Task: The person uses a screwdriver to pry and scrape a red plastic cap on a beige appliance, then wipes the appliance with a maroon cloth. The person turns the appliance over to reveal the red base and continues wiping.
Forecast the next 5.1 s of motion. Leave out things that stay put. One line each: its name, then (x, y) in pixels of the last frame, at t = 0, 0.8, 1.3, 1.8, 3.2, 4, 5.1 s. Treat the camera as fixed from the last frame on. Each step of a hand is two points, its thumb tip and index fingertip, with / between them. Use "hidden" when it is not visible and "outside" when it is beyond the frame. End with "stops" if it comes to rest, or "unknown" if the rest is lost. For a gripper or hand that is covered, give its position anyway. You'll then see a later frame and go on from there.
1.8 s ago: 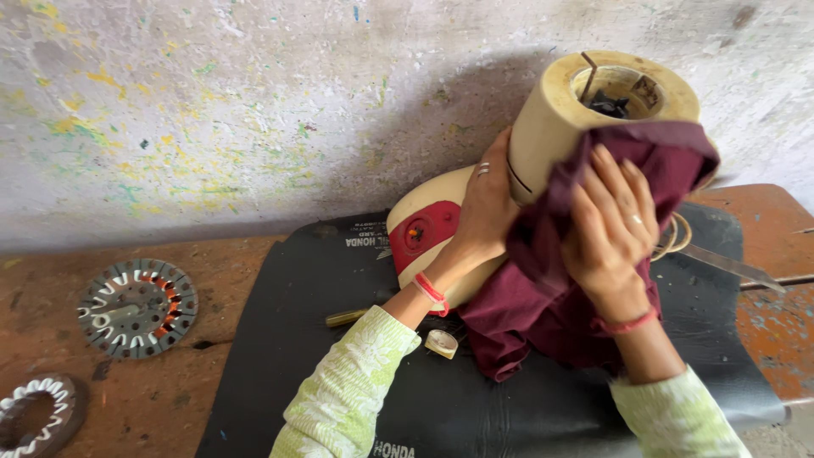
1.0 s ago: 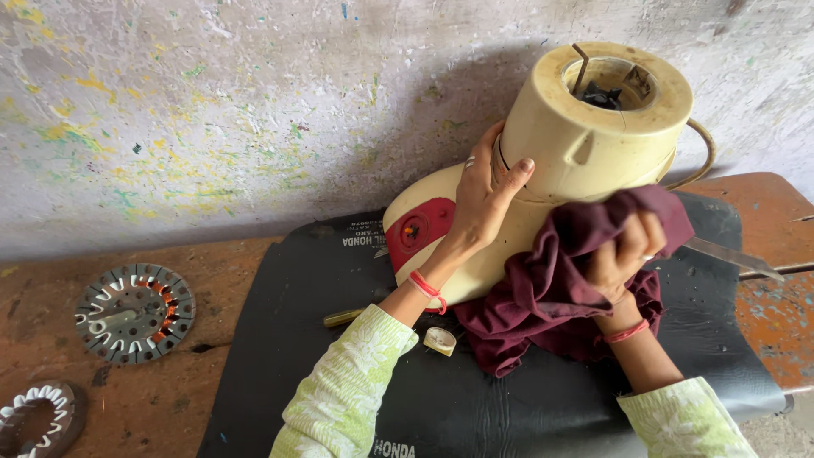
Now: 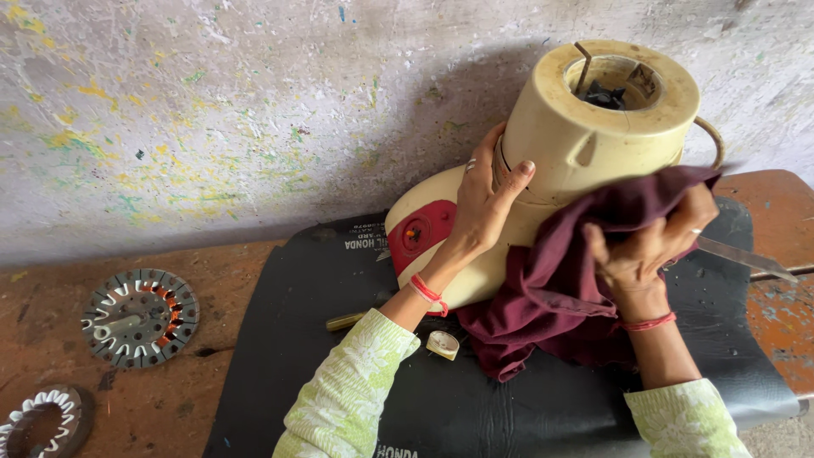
maroon cloth: (572, 274) (586, 271) (582, 282) (596, 280) (578, 309) (591, 293) (579, 309)
left hand: (529, 165)/(502, 124) (533, 168)/(502, 124) (534, 168)/(504, 124) (525, 160)/(506, 124) (529, 158)/(506, 122) (511, 153)/(505, 125) (506, 150)/(508, 125)
right hand: (584, 223)/(646, 179) (627, 205)/(706, 159) (606, 222)/(672, 182) (687, 184)/(687, 175) (605, 249)/(611, 242) (533, 280)/(532, 252) (573, 299)/(558, 282)

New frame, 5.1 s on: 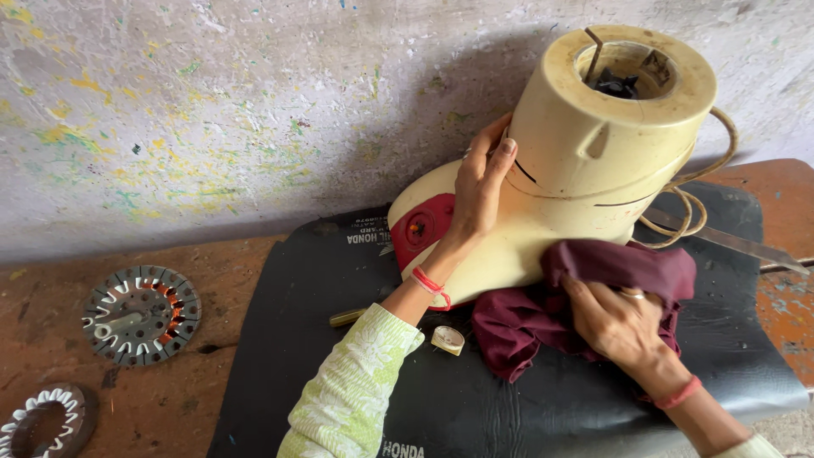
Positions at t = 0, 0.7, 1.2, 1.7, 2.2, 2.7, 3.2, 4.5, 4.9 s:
maroon cloth: (585, 299) (587, 288) (585, 310) (565, 306) (570, 307) (585, 300) (584, 299) (574, 299) (577, 292)
left hand: (508, 140)/(509, 114) (507, 141)/(509, 113) (509, 141)/(511, 115) (506, 141)/(508, 115) (504, 140)/(508, 116) (477, 122)/(504, 114) (484, 127)/(509, 120) (471, 186)/(452, 157) (473, 184)/(452, 154)
right hand: (579, 289)/(563, 273) (553, 301)/(538, 274) (594, 260)/(586, 245) (545, 254)/(526, 226) (546, 286)/(520, 254) (508, 296)/(489, 272) (504, 288)/(477, 263) (477, 318)/(450, 302) (451, 317)/(422, 294)

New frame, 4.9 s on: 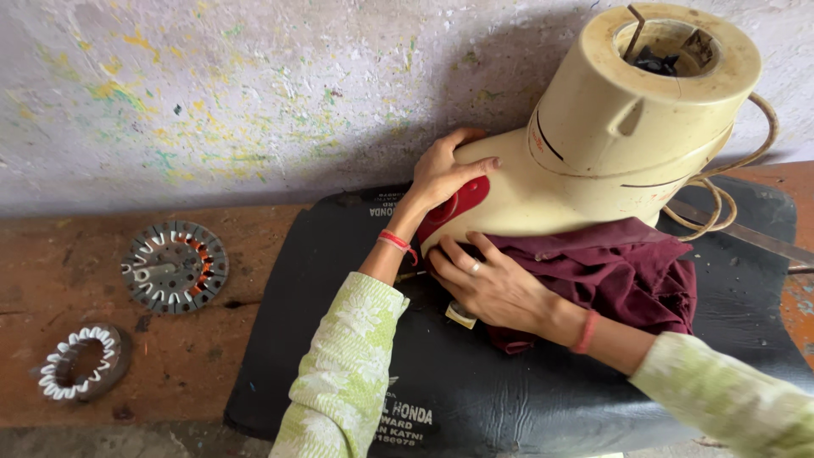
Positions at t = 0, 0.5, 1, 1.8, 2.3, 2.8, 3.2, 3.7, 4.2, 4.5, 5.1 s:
maroon cloth: (598, 280) (596, 274) (603, 282) (602, 282) (616, 287) (596, 278) (596, 276) (598, 279) (591, 300) (578, 290) (580, 279)
beige appliance with red panel: (595, 146) (591, 142) (599, 142) (594, 143) (601, 144) (595, 145) (596, 142) (598, 143) (617, 154) stops
left hand: (500, 165)/(481, 135) (498, 166)/(480, 136) (466, 127)/(466, 123) (471, 135)/(474, 132) (470, 136)/(472, 134) (472, 140)/(471, 137) (477, 144)/(472, 136) (487, 156)/(476, 137) (495, 162)/(484, 159) (476, 196)/(471, 180) (541, 226)/(503, 168)
right hand: (467, 296)/(440, 270) (457, 299)/(428, 273) (480, 262)/(473, 226) (489, 233)/(489, 200) (509, 257)/(494, 230) (432, 277)/(429, 243) (462, 276)/(441, 258) (484, 296)/(459, 283) (577, 189)/(545, 140) (550, 209)/(546, 185) (743, 176)/(765, 147)

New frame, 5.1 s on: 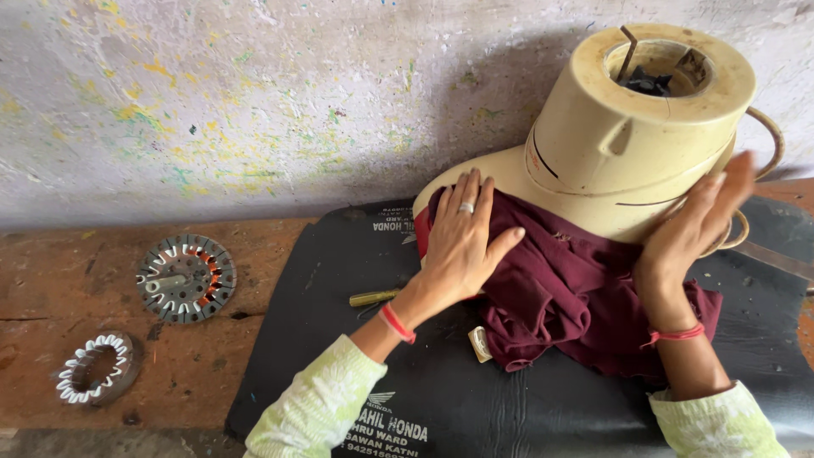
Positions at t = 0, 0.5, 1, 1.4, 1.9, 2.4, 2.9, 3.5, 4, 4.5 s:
maroon cloth: (560, 282) (548, 270) (540, 286) (538, 277) (529, 264) (535, 270) (532, 280) (533, 278) (520, 264) (520, 261)
beige appliance with red panel: (595, 159) (591, 157) (585, 152) (585, 152) (580, 146) (573, 149) (572, 150) (580, 147) stops
left hand: (522, 231)/(486, 175) (520, 183)/(509, 139) (511, 217)/(490, 171) (506, 230)/(495, 182) (510, 206)/(493, 162) (504, 213)/(488, 168) (505, 223)/(496, 178) (482, 218)/(445, 179) (477, 155)/(442, 126) (513, 220)/(457, 165)
right hand: (714, 183)/(740, 155) (669, 201)/(715, 172) (521, 242)/(542, 201) (569, 204)/(600, 153) (562, 129)/(587, 76) (561, 132)/(585, 85) (559, 135)/(579, 85) (556, 135)/(576, 89) (559, 135)/(576, 89) (556, 136)/(572, 94)

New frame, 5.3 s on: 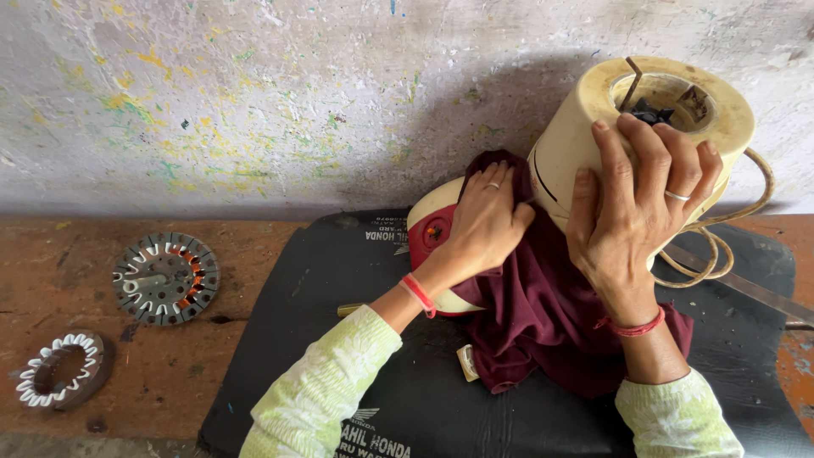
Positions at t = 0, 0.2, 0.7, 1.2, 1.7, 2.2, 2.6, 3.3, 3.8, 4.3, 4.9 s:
left hand: (523, 208)/(506, 168) (530, 206)/(512, 168) (516, 196)/(517, 163) (532, 248)/(528, 215) (543, 255)/(549, 226) (526, 234)/(529, 208) (516, 209)/(518, 180) (537, 235)/(538, 212) (533, 235)/(536, 209) (507, 216)/(508, 191) (493, 215)/(477, 196)

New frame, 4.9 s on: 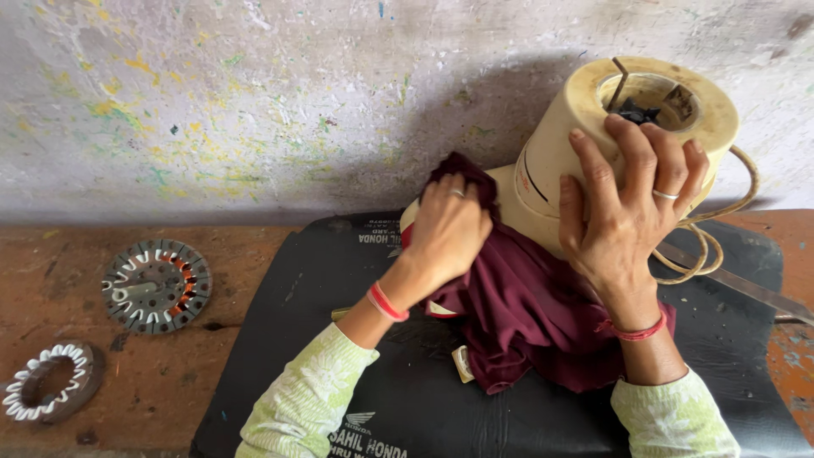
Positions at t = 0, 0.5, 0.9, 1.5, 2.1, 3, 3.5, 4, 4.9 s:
maroon cloth: (521, 290) (514, 289) (523, 295) (519, 301) (515, 308) (516, 316) (510, 301) stops
left hand: (484, 212)/(467, 192) (468, 206)/(440, 221) (532, 262)/(495, 204) (542, 282)/(541, 275) (470, 251)/(474, 232) (519, 288)/(528, 276) (497, 238)/(508, 224) (504, 209)/(509, 195) (510, 203)/(517, 193)

